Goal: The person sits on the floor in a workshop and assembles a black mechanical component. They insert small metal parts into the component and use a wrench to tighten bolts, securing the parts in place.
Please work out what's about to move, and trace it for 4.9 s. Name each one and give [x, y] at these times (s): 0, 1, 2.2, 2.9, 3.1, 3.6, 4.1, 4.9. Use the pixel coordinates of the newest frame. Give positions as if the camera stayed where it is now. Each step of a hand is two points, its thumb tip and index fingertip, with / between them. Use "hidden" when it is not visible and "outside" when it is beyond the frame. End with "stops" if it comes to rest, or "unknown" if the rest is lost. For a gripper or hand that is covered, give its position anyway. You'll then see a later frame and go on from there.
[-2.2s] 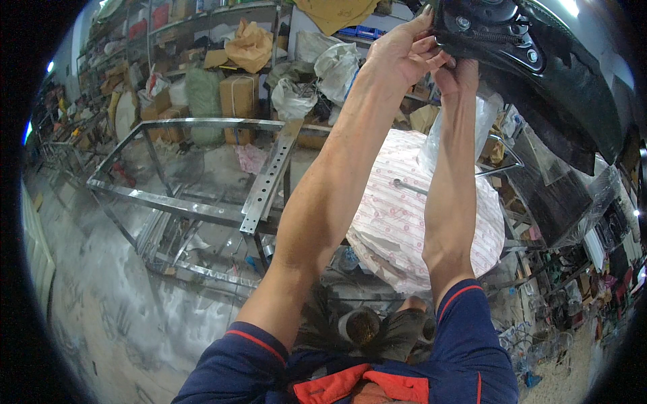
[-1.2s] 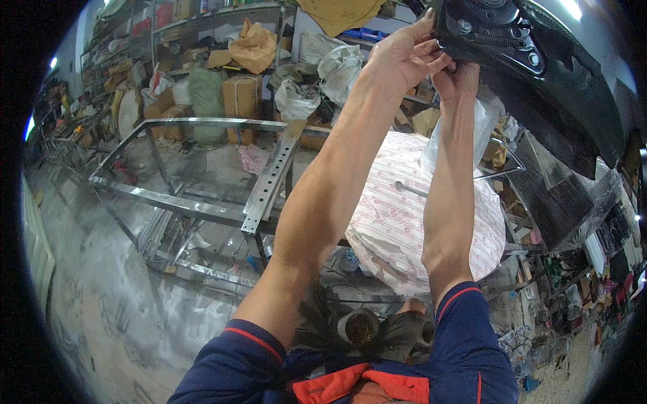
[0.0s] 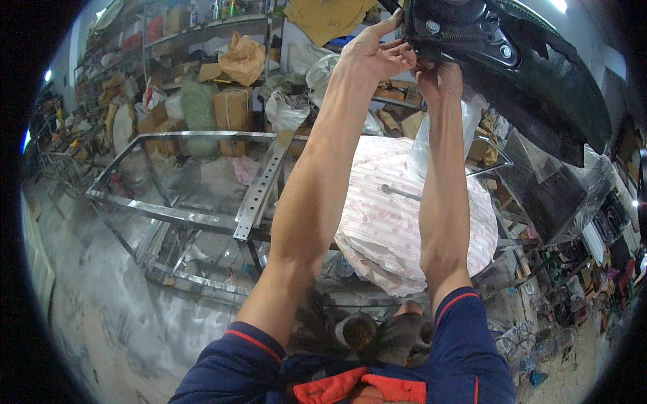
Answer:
left hand: [388, 18]/[398, 33] [390, 18]/[403, 24] [427, 39]/[439, 40] [432, 44]/[442, 46] [433, 46]/[442, 48] [400, 48]/[410, 50] [397, 48]/[405, 50] [373, 34]/[381, 33]
right hand: [437, 45]/[434, 40] [437, 53]/[436, 51] [471, 71]/[456, 63] [470, 71]/[454, 60] [470, 66]/[462, 70] [434, 66]/[435, 67] [451, 84]/[452, 79] [438, 73]/[440, 63]

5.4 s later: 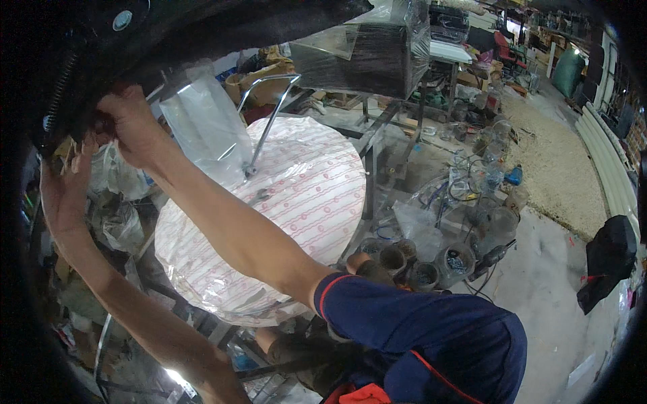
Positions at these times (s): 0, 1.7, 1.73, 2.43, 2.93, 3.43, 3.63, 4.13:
right hand: [93, 108]/[86, 104] [72, 126]/[66, 128] [69, 129]/[63, 132] [82, 111]/[73, 110] [76, 107]/[69, 100] [73, 109]/[67, 99] [76, 114]/[66, 110] [74, 121]/[68, 113]

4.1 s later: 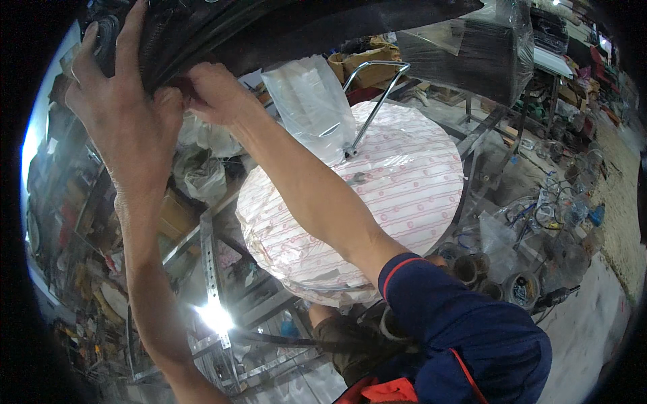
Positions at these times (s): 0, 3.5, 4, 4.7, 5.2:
left hand: [158, 77]/outside [158, 29]/[139, 3] [147, 85]/[131, 17] [163, 92]/[99, 92] [161, 89]/[104, 88]
right hand: [166, 84]/[159, 77] [153, 60]/[153, 50] [171, 88]/[165, 91] [176, 93]/[163, 96] [178, 86]/[171, 91]

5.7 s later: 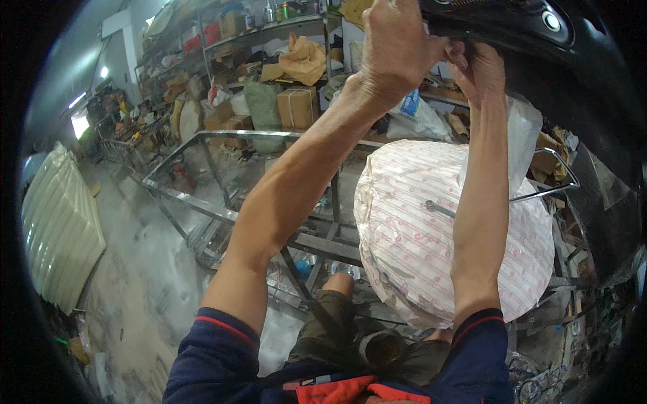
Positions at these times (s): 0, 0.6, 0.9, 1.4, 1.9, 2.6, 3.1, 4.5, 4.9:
left hand: [440, 22]/outside [444, 29]/outside [443, 26]/outside [445, 27]/outside [445, 26]/outside [439, 25]/outside [455, 26]/outside [439, 27]/outside [447, 34]/outside
right hand: [463, 27]/[457, 24] [468, 28]/[463, 26] [471, 23]/[465, 22] [469, 26]/[460, 22] [470, 27]/[458, 24] [458, 19]/[443, 12] [456, 22]/[448, 22] [450, 23]/[450, 17] [434, 35]/[443, 19]

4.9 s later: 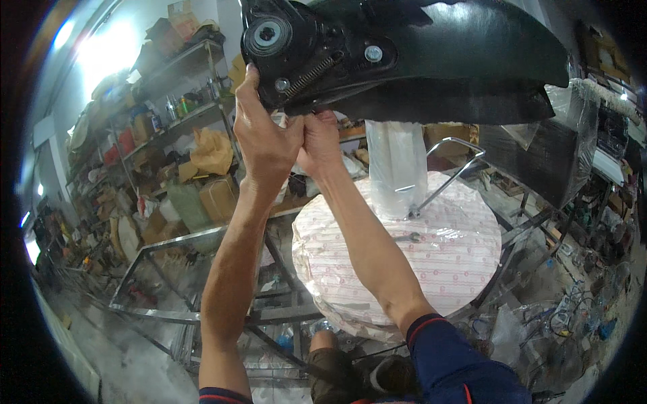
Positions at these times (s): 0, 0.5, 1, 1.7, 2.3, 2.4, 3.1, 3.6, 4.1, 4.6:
silver combination wrench: [401, 238] [401, 238] [401, 238] [401, 238] [401, 238] [401, 238] [401, 238] [401, 238] [390, 239] [379, 239]
right hand: [294, 110]/[297, 92] [298, 118]/[291, 115] [300, 134]/[291, 119] [308, 92]/[309, 90] [313, 90]/[308, 86] [309, 90]/[303, 89] [305, 95]/[304, 91] [304, 99]/[302, 92] [299, 99]/[291, 94] [395, 239]/[389, 232]

